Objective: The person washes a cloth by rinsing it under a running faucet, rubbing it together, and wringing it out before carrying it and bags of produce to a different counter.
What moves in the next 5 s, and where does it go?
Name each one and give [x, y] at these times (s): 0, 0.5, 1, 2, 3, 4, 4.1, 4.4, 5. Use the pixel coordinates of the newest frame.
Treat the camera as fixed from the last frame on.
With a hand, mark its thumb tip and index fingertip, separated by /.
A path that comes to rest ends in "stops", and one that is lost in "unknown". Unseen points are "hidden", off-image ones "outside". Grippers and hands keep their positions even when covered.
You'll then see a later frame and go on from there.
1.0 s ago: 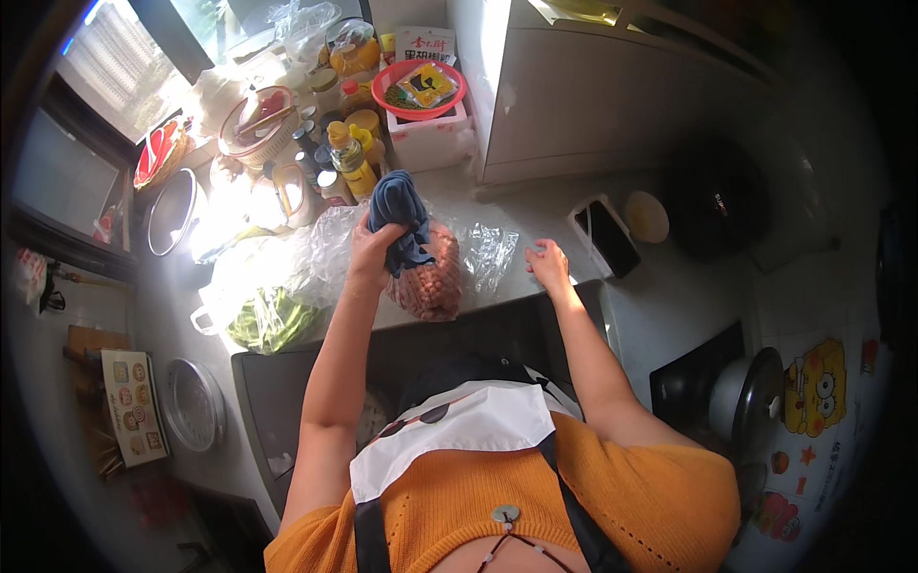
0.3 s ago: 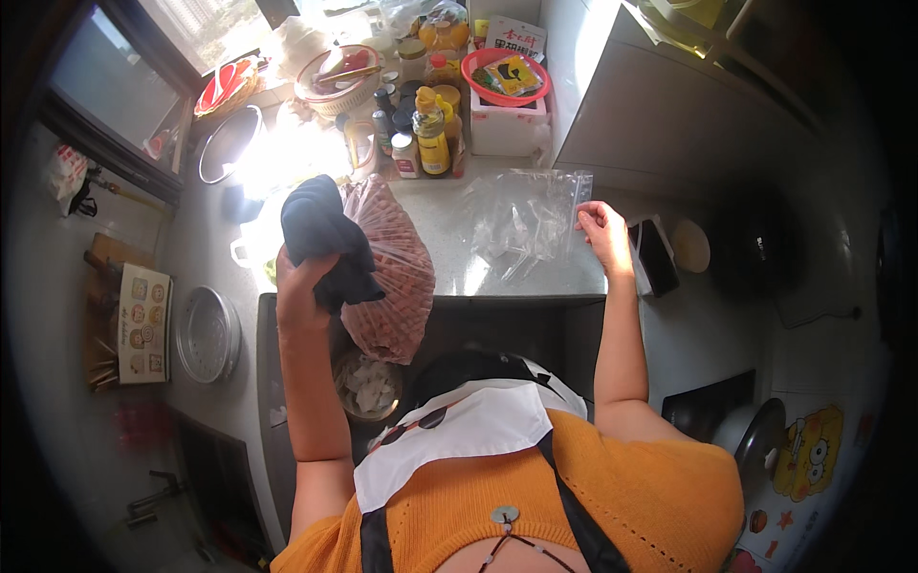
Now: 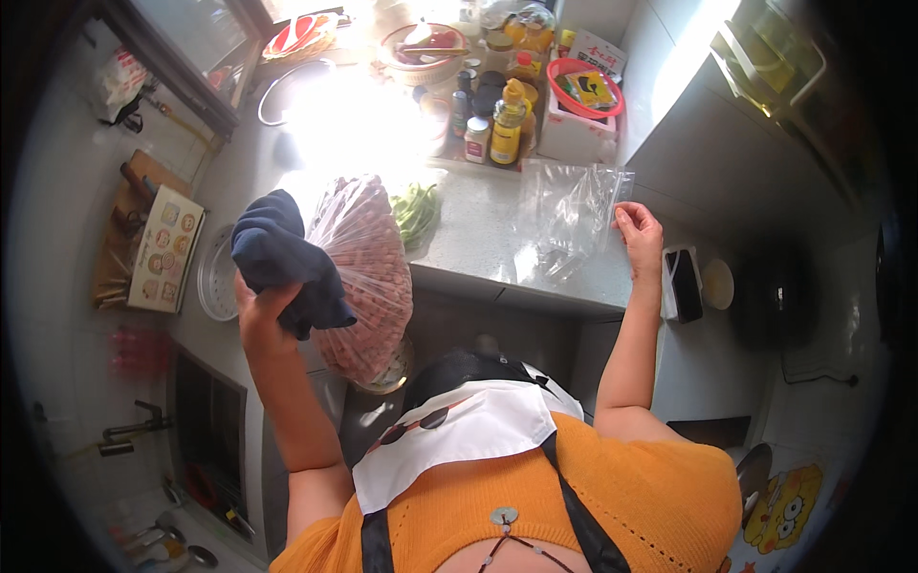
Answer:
dark blue cloth: [288, 262] [229, 380] [247, 389] [322, 532] [304, 489] [322, 411] [320, 412] [320, 406] [327, 411]
plastic bag of peanuts: [361, 286] [275, 393] [283, 395] [344, 509] [339, 520] [364, 439] [361, 440] [358, 441] [359, 449]
plastic bag of green beans: [402, 215] [402, 215] [402, 215] [276, 336] [229, 516] [312, 425] [318, 430] [333, 442] [323, 462]
clear zip bag: [571, 215] [489, 244] [419, 289] [387, 336] [375, 437] [512, 367] [523, 373] [580, 418] [583, 425]
left hand: [294, 285]/[278, 238] [238, 398]/[225, 365] [250, 394]/[238, 375] [325, 536]/[308, 530] [317, 503]/[267, 464] [320, 412]/[319, 396] [318, 413]/[317, 398] [316, 406]/[314, 388] [322, 412]/[323, 390]
right hand: [617, 211]/[616, 209] [513, 201]/[510, 194] [393, 190]/[394, 181] [305, 258]/[309, 247] [310, 440]/[299, 440] [554, 282]/[556, 277] [574, 289]/[576, 285] [656, 370]/[653, 367] [653, 387]/[676, 381]

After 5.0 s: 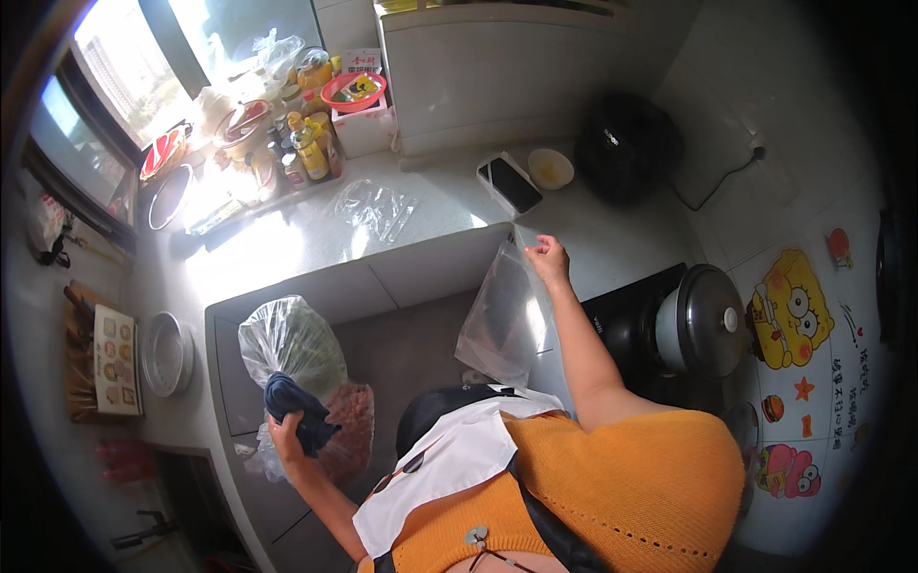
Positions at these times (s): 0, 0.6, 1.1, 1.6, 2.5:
plastic bag of green beans: [293, 348] [308, 334] [306, 333] [305, 344] [302, 342]
clear zip bag: [501, 315] [535, 309] [535, 301] [546, 302] [555, 327]
black smartphone: [512, 183] [515, 193] [518, 191] [519, 192] [534, 214]
white tissue: [498, 188] [498, 188] [498, 188] [506, 183] [522, 181]
right hand: [525, 249]/[541, 236] [510, 231]/[541, 193] [514, 228]/[544, 189] [521, 230]/[547, 181] [532, 252]/[549, 210]

